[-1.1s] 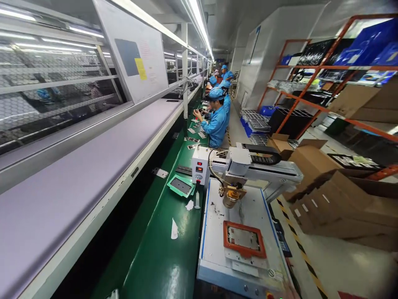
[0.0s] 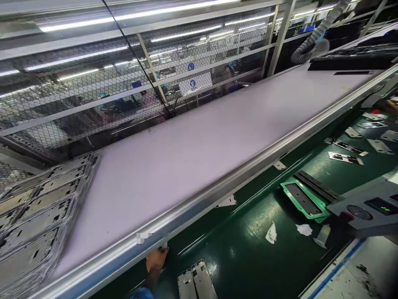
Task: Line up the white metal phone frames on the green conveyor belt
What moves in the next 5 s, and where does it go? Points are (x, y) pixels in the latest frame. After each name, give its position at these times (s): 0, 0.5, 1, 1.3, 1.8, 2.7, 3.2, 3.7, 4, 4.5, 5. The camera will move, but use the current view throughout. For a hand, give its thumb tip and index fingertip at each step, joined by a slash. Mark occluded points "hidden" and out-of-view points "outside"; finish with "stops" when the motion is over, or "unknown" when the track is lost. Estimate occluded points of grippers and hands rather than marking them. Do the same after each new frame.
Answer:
white metal phone frame: hidden (156, 285) outside outside outside (174, 296) stops
white metal phone frame: (187, 286) (187, 286) (187, 286) (188, 298) (184, 294) (188, 298) stops
white metal phone frame: (203, 281) (203, 281) (203, 281) (203, 281) (203, 281) (203, 281) (206, 282) (216, 268) (225, 286) (216, 279) (213, 282)
left hand: (165, 246)/(158, 247) outside/(142, 283) outside outside outside outside outside outside outside outside outside

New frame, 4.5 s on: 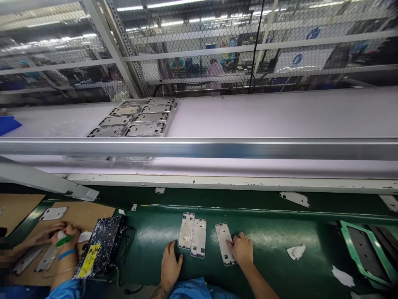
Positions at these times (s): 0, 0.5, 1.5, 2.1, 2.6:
white metal phone frame: (187, 230) (187, 231) (187, 228) (174, 228) (177, 227)
white metal phone frame: (225, 244) (221, 244) (221, 248) (216, 240) (214, 239)
left hand: (176, 254)/(174, 242) (181, 258)/(185, 241) (184, 256)/(190, 240) (171, 243)/(175, 231) (177, 242)/(179, 229)
right hand: (230, 239)/(234, 243) (226, 239)/(228, 237) (223, 240)/(221, 231) (217, 231)/(212, 232) (214, 232)/(210, 232)

